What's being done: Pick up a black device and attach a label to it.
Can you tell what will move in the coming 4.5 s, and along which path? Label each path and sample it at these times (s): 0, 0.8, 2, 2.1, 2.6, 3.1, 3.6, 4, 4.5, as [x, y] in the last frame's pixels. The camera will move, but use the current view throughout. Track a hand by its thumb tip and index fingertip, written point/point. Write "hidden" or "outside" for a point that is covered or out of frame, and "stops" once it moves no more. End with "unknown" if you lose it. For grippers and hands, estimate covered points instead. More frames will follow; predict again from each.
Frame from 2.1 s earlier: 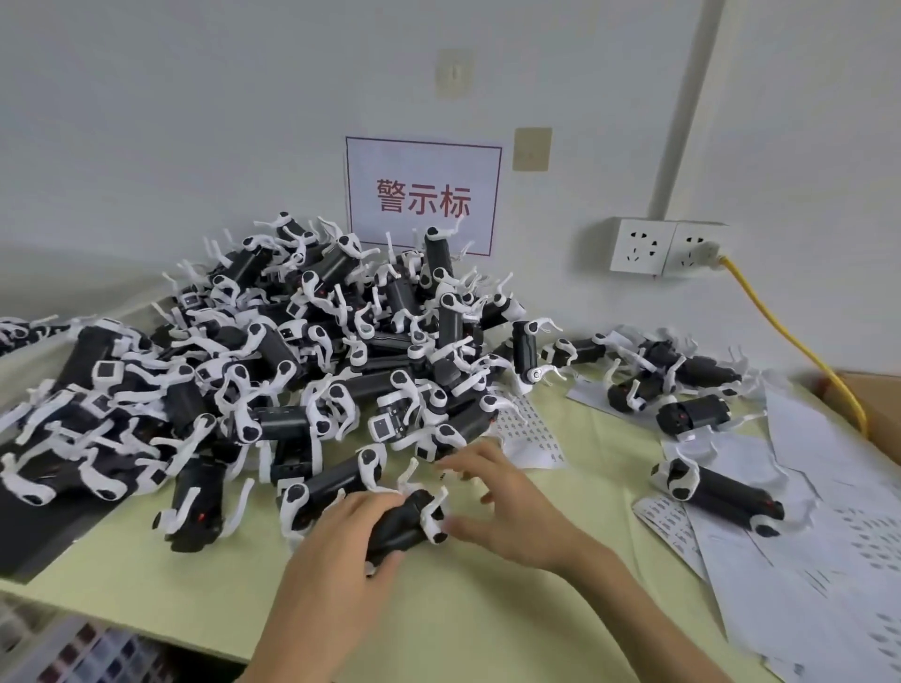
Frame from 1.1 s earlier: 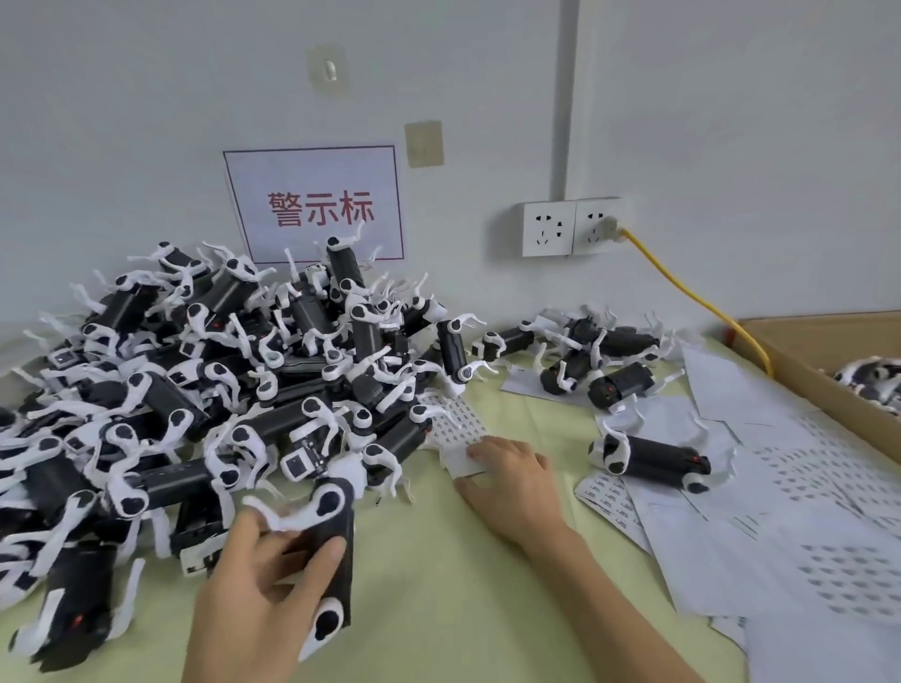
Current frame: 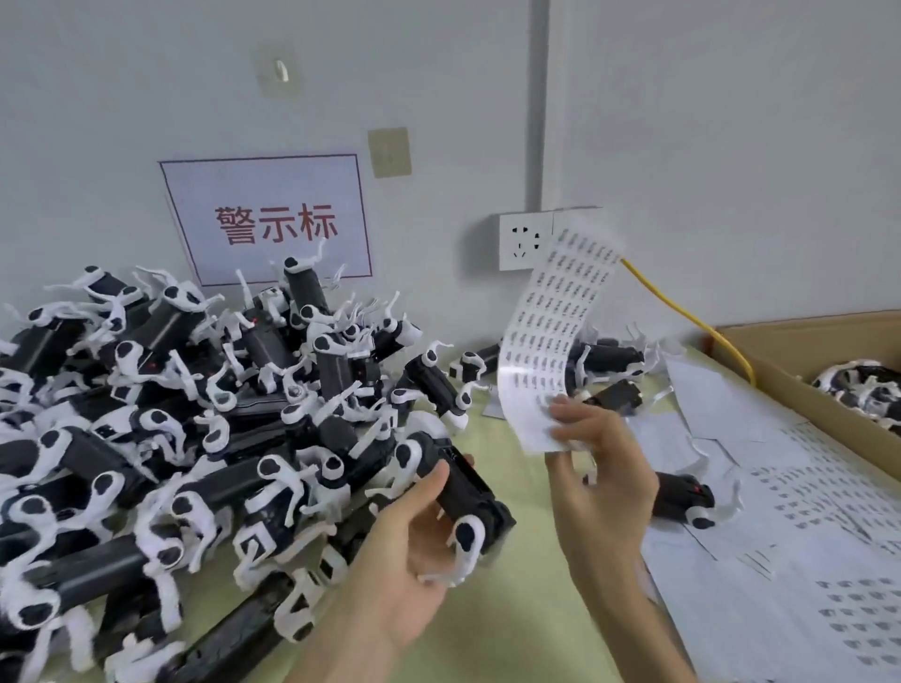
black device with white legs: [458, 493] [431, 481] [459, 520] [468, 529] [462, 506] [469, 514] [482, 528] [476, 518] [450, 493]
white label sheet: [555, 331] [447, 401] [514, 455] [517, 462] [475, 418] [472, 428] [498, 466] [519, 507] [515, 546]
left hand: [456, 474]/[469, 462] [454, 472]/[461, 453] [443, 469]/[499, 452] [454, 488]/[505, 471] [447, 474]/[488, 450] [466, 502]/[490, 462] [485, 508]/[499, 464] [473, 507]/[490, 462] [438, 469]/[471, 440]
right hand: [560, 451]/[554, 436] [462, 466]/[465, 447] [499, 455]/[503, 430] [493, 458]/[497, 432] [490, 457]/[489, 432] [487, 442]/[496, 454] [511, 451]/[514, 473] [532, 440]/[523, 443] [530, 459]/[520, 415]

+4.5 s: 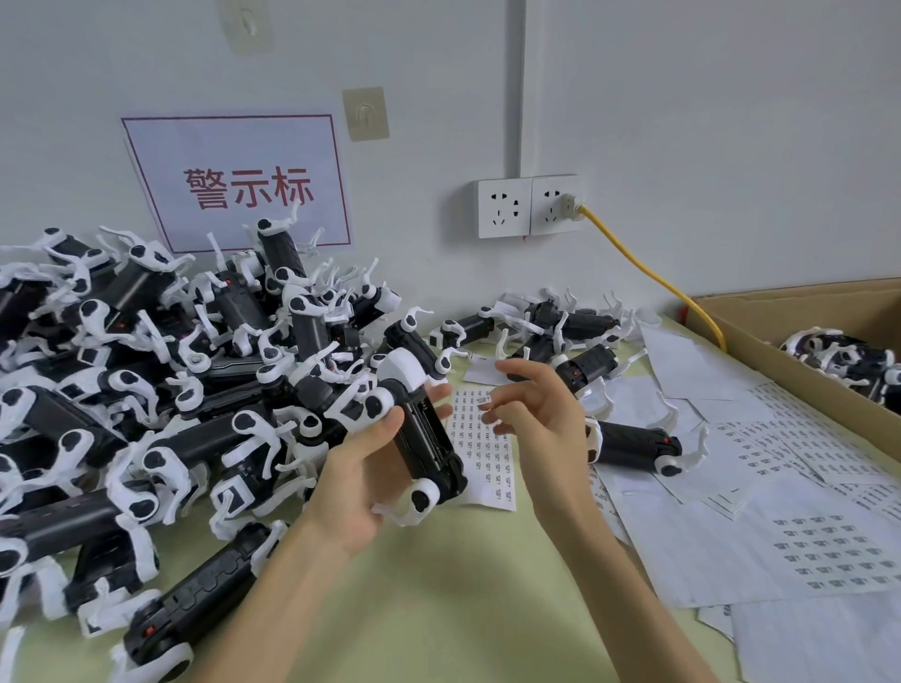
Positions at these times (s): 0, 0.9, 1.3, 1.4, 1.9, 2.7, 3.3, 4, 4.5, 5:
black device with white legs: [422, 437] [435, 448] [435, 444] [433, 441] [386, 411] [453, 433] [424, 417] [437, 421] stops
left hand: [410, 411]/[446, 392] [430, 408]/[474, 396] [427, 407]/[474, 398] [425, 409]/[470, 398] [359, 385]/[415, 403] [442, 418]/[481, 426] [428, 401]/[456, 397] [442, 418]/[464, 399] [441, 420]/[463, 397] [450, 421]/[464, 395]
right hand: [504, 412]/[494, 369] [470, 400]/[464, 407] [473, 400]/[472, 411] [474, 401]/[473, 408] [404, 460]/[428, 396] [486, 383]/[488, 364] [461, 401]/[461, 415] stops

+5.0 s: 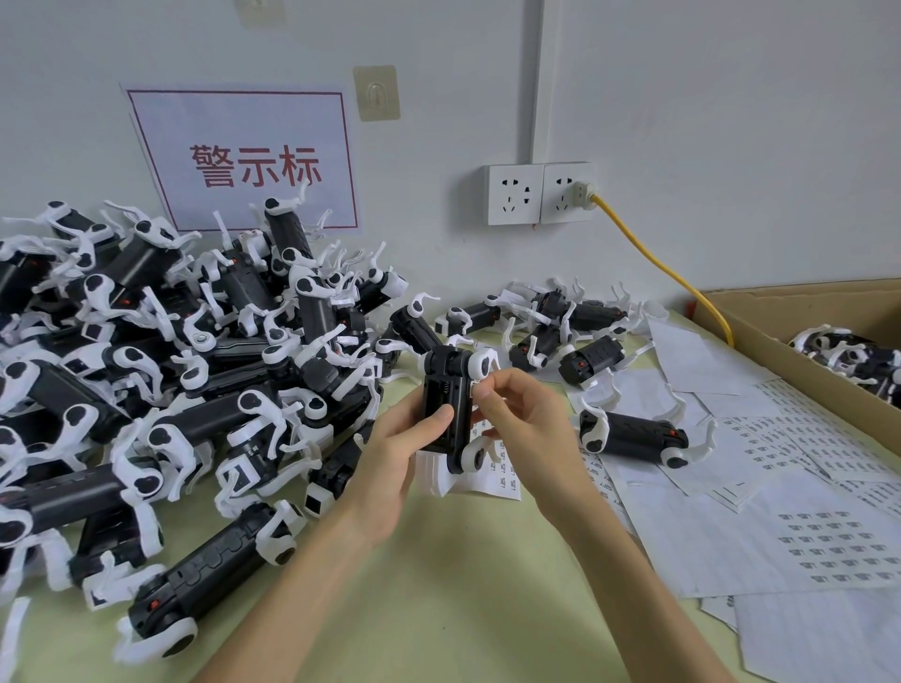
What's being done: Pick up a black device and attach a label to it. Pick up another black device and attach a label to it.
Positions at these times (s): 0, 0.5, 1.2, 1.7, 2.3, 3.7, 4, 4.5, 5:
black device with white legs: [448, 406] [446, 406] [454, 417] [455, 416] [449, 410] [419, 415] [454, 426] [689, 287] hidden
black device with white legs: [338, 462] [338, 462] [338, 462] [338, 462] [338, 462] [338, 462] [338, 462] [363, 437] [379, 421]
left hand: [458, 405]/[472, 381] [450, 404]/[473, 382] [453, 401]/[489, 392] [452, 401]/[488, 390] [442, 395]/[481, 397] [431, 409]/[468, 449] [454, 430]/[476, 422] [426, 413]/[431, 411] [383, 423]/[395, 429]
right hand: [476, 386]/[472, 403] [471, 385]/[482, 410] [470, 393]/[490, 414] [461, 389]/[474, 411] [479, 391]/[504, 407] [462, 417]/[450, 370] [489, 412]/[474, 394] [711, 305]/[685, 298] [579, 321]/[562, 315]

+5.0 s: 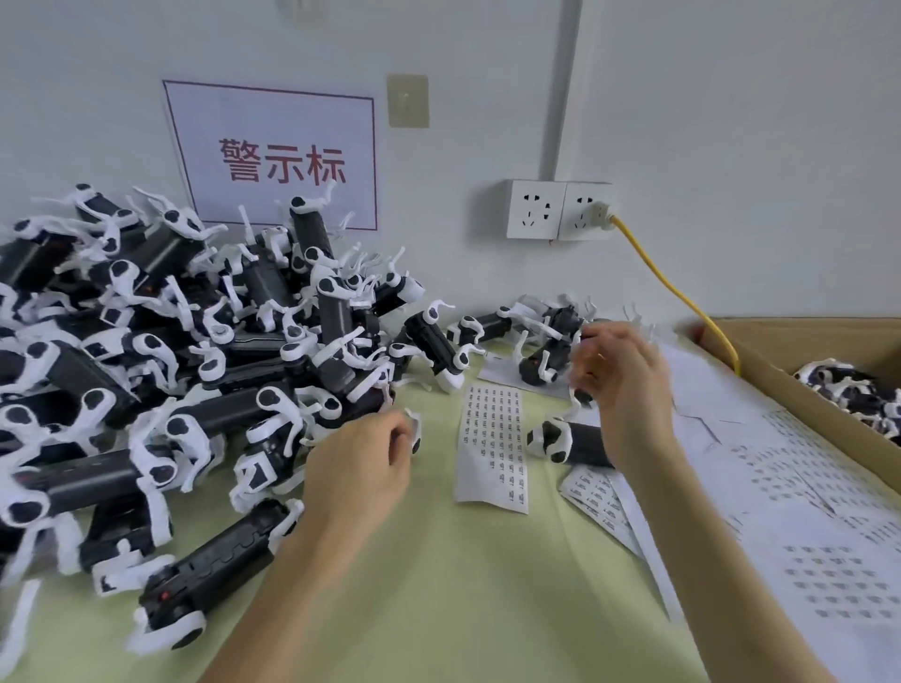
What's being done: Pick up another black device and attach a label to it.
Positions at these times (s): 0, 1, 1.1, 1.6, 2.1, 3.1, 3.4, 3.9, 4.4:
black device with white legs: [394, 427] [417, 425] [420, 414] [441, 381] [442, 408] [414, 402] [404, 392] [479, 358] [440, 429]
left hand: [395, 428]/[407, 434] [342, 361]/[388, 357] [361, 365]/[399, 366] [429, 383]/[468, 388] [413, 386]/[456, 390] [399, 381]/[431, 382] [392, 379]/[424, 374] [390, 438]/[406, 433] [419, 404]/[459, 423]
right hand: [597, 341]/[582, 334] [445, 441]/[462, 362] [452, 431]/[471, 357] [463, 412]/[479, 385] [446, 428]/[438, 375] [424, 444]/[416, 383] [425, 445]/[434, 370] [527, 367]/[508, 346] [487, 387]/[474, 379]

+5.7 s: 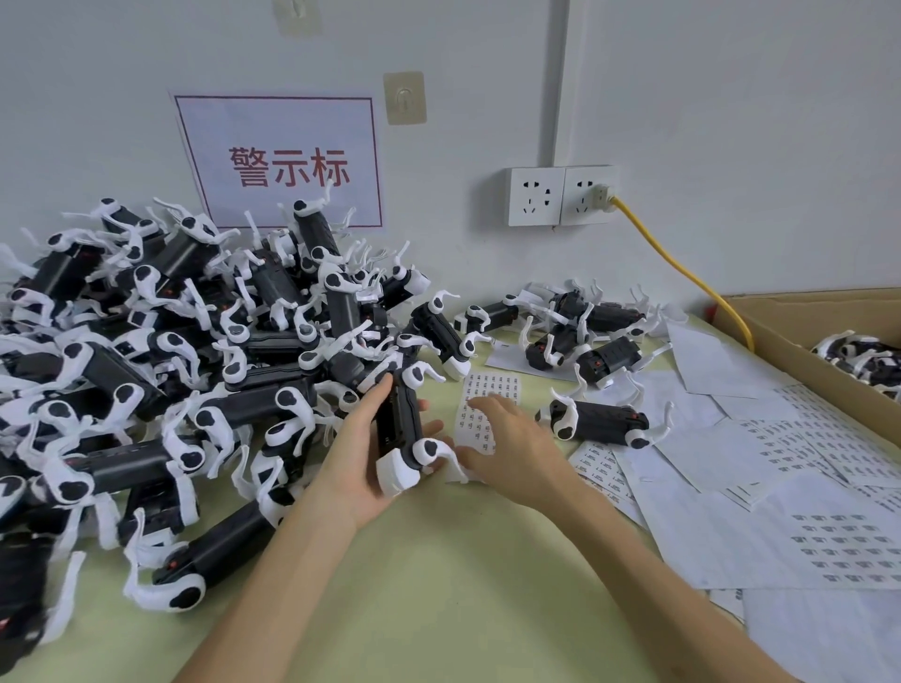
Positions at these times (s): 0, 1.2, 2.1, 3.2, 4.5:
black device with white legs: [400, 423] [396, 425] [398, 425] [423, 420] [418, 417]
white label sheet: [486, 408] [462, 424] [456, 453] [470, 474] [459, 487]
left hand: [395, 377]/[426, 401] [425, 389]/[418, 395] [438, 418]/[429, 403] [452, 438]/[442, 425] [442, 435]/[441, 421]
right hand: [454, 443]/[470, 399] [466, 419]/[446, 407] [451, 413]/[442, 393] [474, 403]/[464, 414] [462, 421]/[456, 429]

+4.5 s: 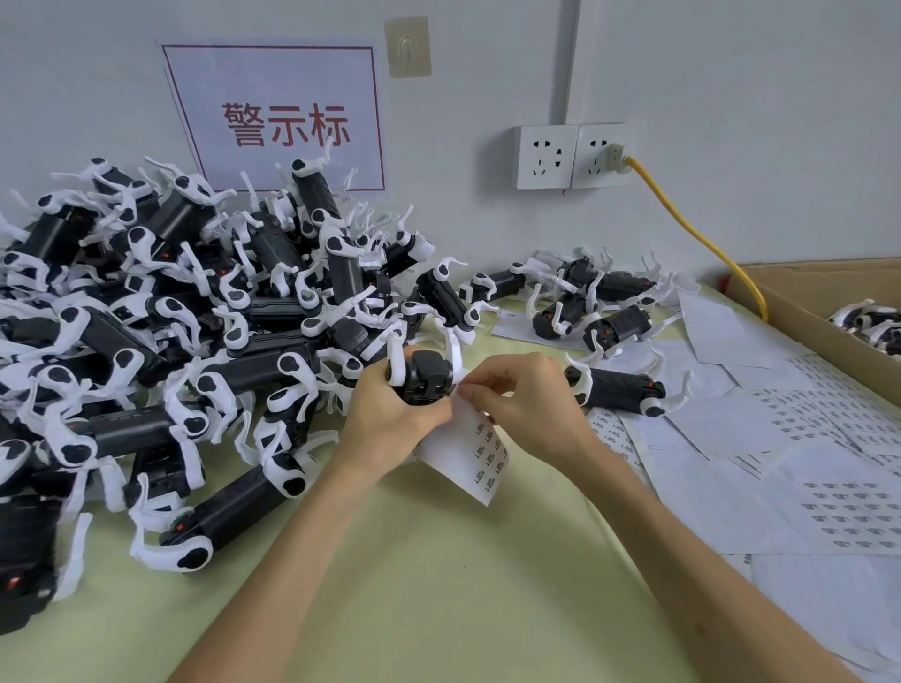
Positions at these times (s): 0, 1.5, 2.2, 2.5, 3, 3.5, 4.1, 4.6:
black device with white legs: [424, 383] [374, 364] [433, 407] stops
white label sheet: [467, 451] [466, 386] [512, 337] [489, 348] stops
left hand: [448, 401]/[447, 387] [412, 368]/[399, 357] [473, 397]/[471, 364] [469, 392]/[464, 378] [463, 385]/[470, 363] [473, 395]/[464, 392] [468, 399]/[459, 401] [467, 402]/[457, 403]
right hand: [468, 388]/[462, 396] [469, 372]/[481, 326] [500, 343]/[504, 325] [469, 375]/[468, 362] [469, 374]/[470, 371] [477, 383]/[477, 388] [485, 384]/[480, 397] [481, 390]/[475, 401]

